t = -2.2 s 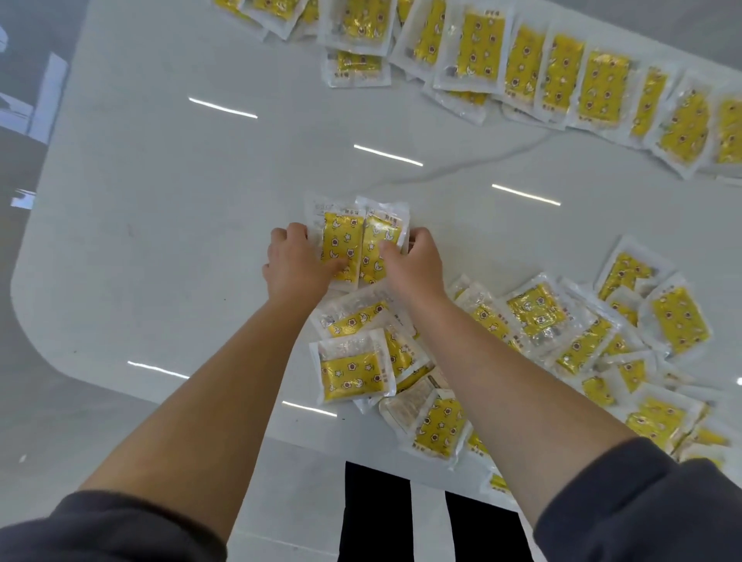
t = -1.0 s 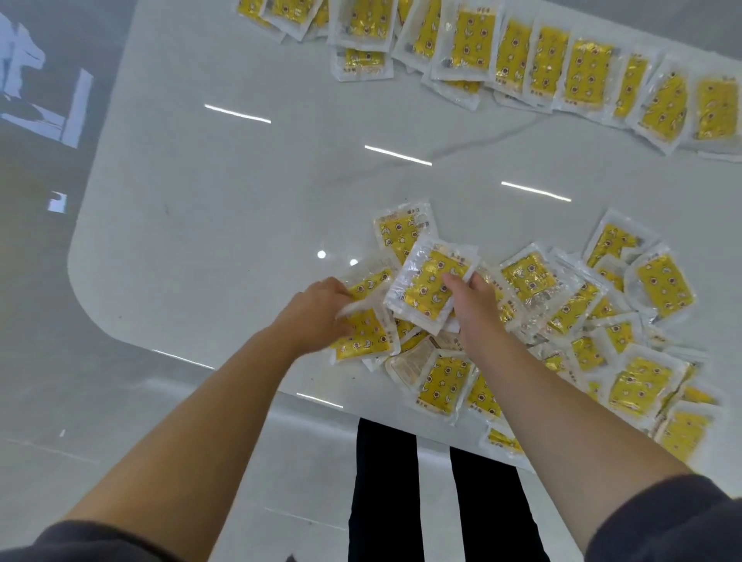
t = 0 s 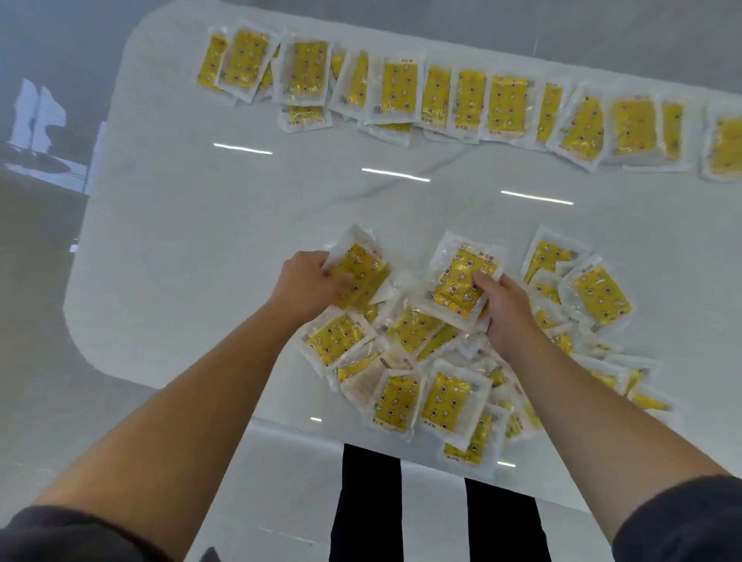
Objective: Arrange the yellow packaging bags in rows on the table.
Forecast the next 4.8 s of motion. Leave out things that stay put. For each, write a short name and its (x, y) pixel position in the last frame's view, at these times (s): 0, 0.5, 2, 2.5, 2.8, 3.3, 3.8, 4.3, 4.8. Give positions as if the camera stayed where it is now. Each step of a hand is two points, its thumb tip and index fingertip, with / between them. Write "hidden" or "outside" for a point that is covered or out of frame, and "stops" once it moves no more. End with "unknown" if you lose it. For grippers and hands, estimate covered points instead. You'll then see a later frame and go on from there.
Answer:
yellow packaging bag: (357, 272) (592, 169) (621, 109) (579, 114) (570, 101) (495, 111) (487, 112) stops
yellow packaging bag: (371, 282) (619, 176) (641, 116) (594, 128) (593, 108) (577, 120) stops
bunch of yellow packaging bags: (464, 282) (667, 175) (684, 138) (658, 128) (661, 133) stops
left hand: (347, 278)/(330, 288) (602, 169)/(582, 174) (615, 110)/(608, 117) (575, 112)/(570, 117) (568, 106)/(567, 100) (487, 103)/(471, 105) (402, 239)/(397, 228) (327, 322)/(299, 292) (338, 320)/(315, 310)
right hand: (470, 275)/(466, 274) (693, 174)/(698, 162) (718, 124)/(712, 120) (676, 120)/(680, 103) (605, 107)/(595, 115) (597, 120)/(604, 122) (488, 231)/(484, 231) (372, 275)/(384, 260) (350, 261)/(363, 260)

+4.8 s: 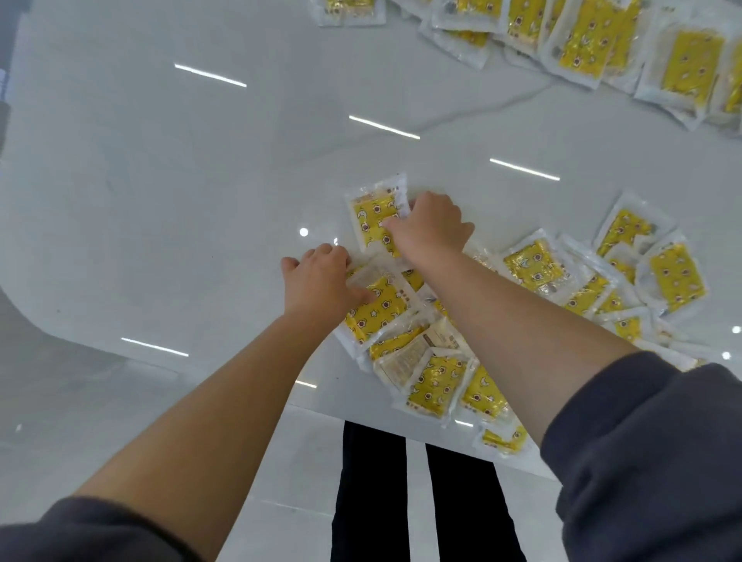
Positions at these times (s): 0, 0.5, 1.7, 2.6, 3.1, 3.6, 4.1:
yellow packaging bag: (377, 308) (331, 322) (345, 333) (337, 322) (385, 186) (574, 19) (574, 16)
yellow packaging bag: (378, 218) (417, 257) (470, 292) stops
yellow packaging bag: (436, 384) (436, 384) (425, 376) (451, 379) (509, 158) (646, 43) (662, 73)
left hand: (373, 287)/(345, 271) (317, 304)/(301, 317) (332, 312)/(313, 327) (322, 306)/(303, 320) (359, 183)/(354, 189) (550, 2)/(533, 3) outside
right hand: (392, 213)/(406, 214) (433, 235)/(456, 248) (449, 348)/(441, 357) (447, 353)/(452, 362) (532, 155)/(549, 167) (654, 57)/(664, 59) (688, 74)/(694, 75)

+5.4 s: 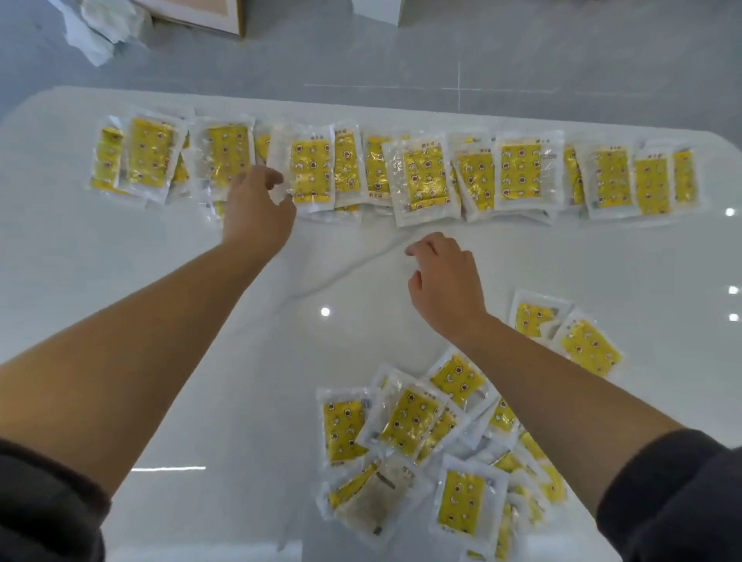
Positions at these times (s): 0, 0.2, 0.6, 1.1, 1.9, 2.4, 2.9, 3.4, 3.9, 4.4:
yellow packaging bag: (410, 419) (410, 419) (410, 419) (421, 434) (415, 444) (401, 426) (407, 419) (412, 417) (379, 347) (256, 176)
yellow packaging bag: (344, 430) (344, 430) (344, 430) (339, 446) (326, 441) (302, 468) (350, 489) (383, 517) (318, 442) (174, 185)
yellow packaging bag: (380, 496) (380, 496) (380, 496) (380, 496) (380, 496) (380, 496) (380, 496) (359, 475) (333, 449) (156, 175)
left hand: (281, 199)/(277, 174) (310, 307)/(314, 292) (363, 421)/(348, 369) (340, 410)/(327, 407) (326, 404)/(310, 418) (306, 433)/(294, 445) (328, 487)/(330, 467) (357, 492)/(356, 492) (295, 431)/(280, 440) (162, 196)/(144, 187)
right hand: (421, 269)/(410, 249) (425, 347)/(411, 329) (404, 425)/(375, 376) (417, 389)/(415, 391) (424, 413)/(406, 414) (402, 384)/(384, 389) (405, 385)/(401, 395) (414, 387)/(413, 394) (408, 332)/(415, 330) (289, 184)/(290, 180)

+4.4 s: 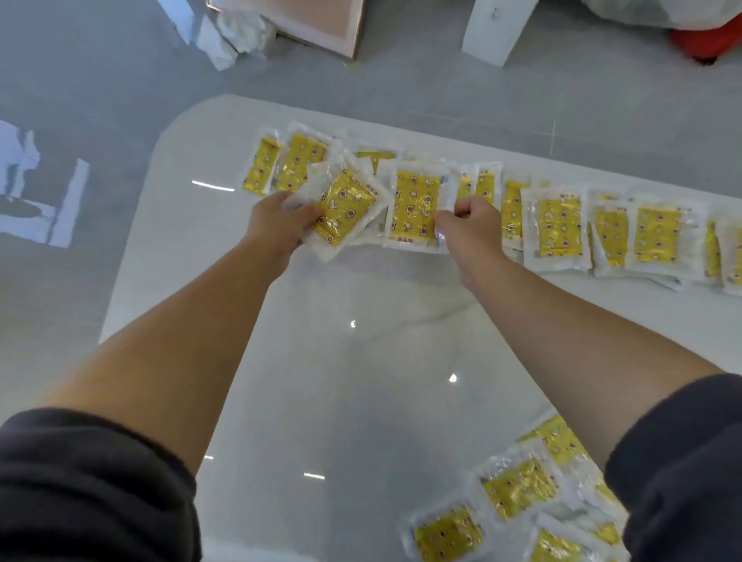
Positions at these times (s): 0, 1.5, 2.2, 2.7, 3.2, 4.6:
yellow packaging bag: (414, 206) (405, 194) stops
yellow packaging bag: (344, 205) (284, 172) stops
yellow packaging bag: (319, 191) (346, 178) (323, 161) (325, 162) (346, 180) (346, 180)
yellow packaging bag: (448, 534) (448, 534) (448, 534) (448, 534) (448, 534) (466, 529)
bunch of yellow packaging bags: (518, 487) (518, 487) (518, 487) (518, 487) (518, 487) (498, 489)
left hand: (322, 211)/(311, 202) (348, 222)/(349, 183) (296, 164)/(291, 176) (295, 191)/(295, 178) (306, 229)/(308, 236) (464, 524)/(442, 513)
right hand: (441, 218)/(450, 216) (391, 232)/(396, 182) (380, 191)/(391, 174) (345, 179)/(364, 162) (400, 206)/(393, 206) (516, 480)/(494, 454)

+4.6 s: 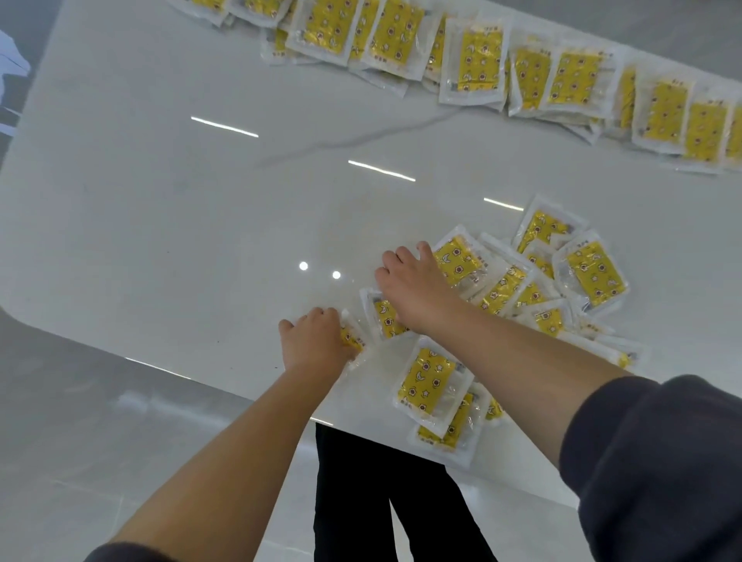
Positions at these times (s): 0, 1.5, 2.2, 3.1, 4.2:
yellow packaging bag: (350, 340) (468, 271) (349, 285) (399, 138) (524, 44)
bunch of yellow packaging bags: (390, 315) (548, 282) (445, 285) (544, 110) (651, 83)
left hand: (352, 340)/(332, 328) (454, 261)/(449, 268) (356, 261)/(340, 265) (410, 116)/(404, 120) (540, 4)/(515, 10)
right hand: (403, 300)/(388, 277) (533, 282)/(551, 271) (453, 260)/(438, 266) (545, 100)/(552, 102) (670, 73)/(670, 74)

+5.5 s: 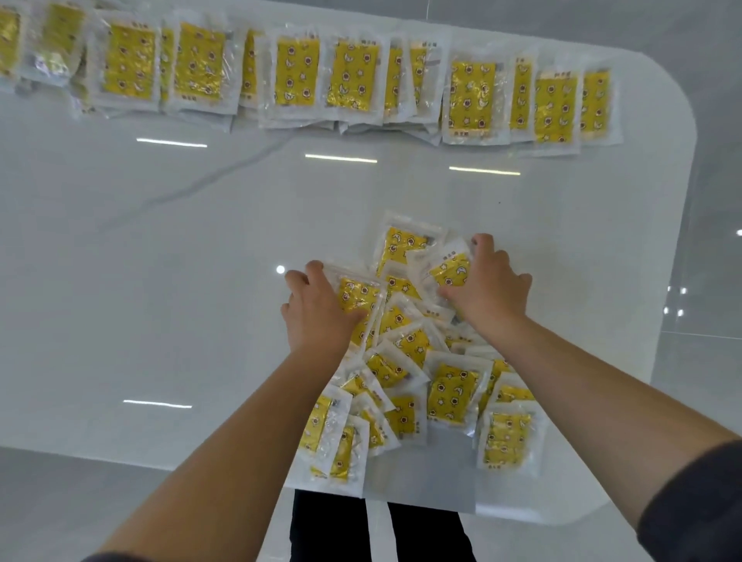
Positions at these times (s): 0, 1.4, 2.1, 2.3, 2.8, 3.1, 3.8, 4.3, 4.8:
bunch of yellow packaging bags: (358, 306) (277, 199) (186, 40) (155, 23) (80, 42) (74, 44) (59, 41) (59, 41) hidden
bunch of yellow packaging bags: (452, 269) (456, 174) (311, 70) (310, 64) (177, 46) (130, 54) (137, 72) stops
yellow packaging bag: (317, 423) (317, 423) (317, 423) (317, 423) (317, 423) (317, 423) (317, 423) (316, 403) (312, 414)
left hand: (364, 308)/(322, 268) (245, 198)/(252, 189) (139, 11)/(136, 32) outside/(120, 18) (15, 20)/(36, 12) outside (176, 205)/(181, 196) (330, 419)/(284, 385) (312, 415)/(281, 401)
right hand: (439, 284)/(473, 244) (446, 172)/(443, 165) (291, 61)/(325, 57) (294, 52)/(326, 46) (156, 53)/(174, 44) (119, 37)/(126, 36) (276, 224)/(271, 224) (377, 378)/(380, 361) (359, 428)/(383, 398)

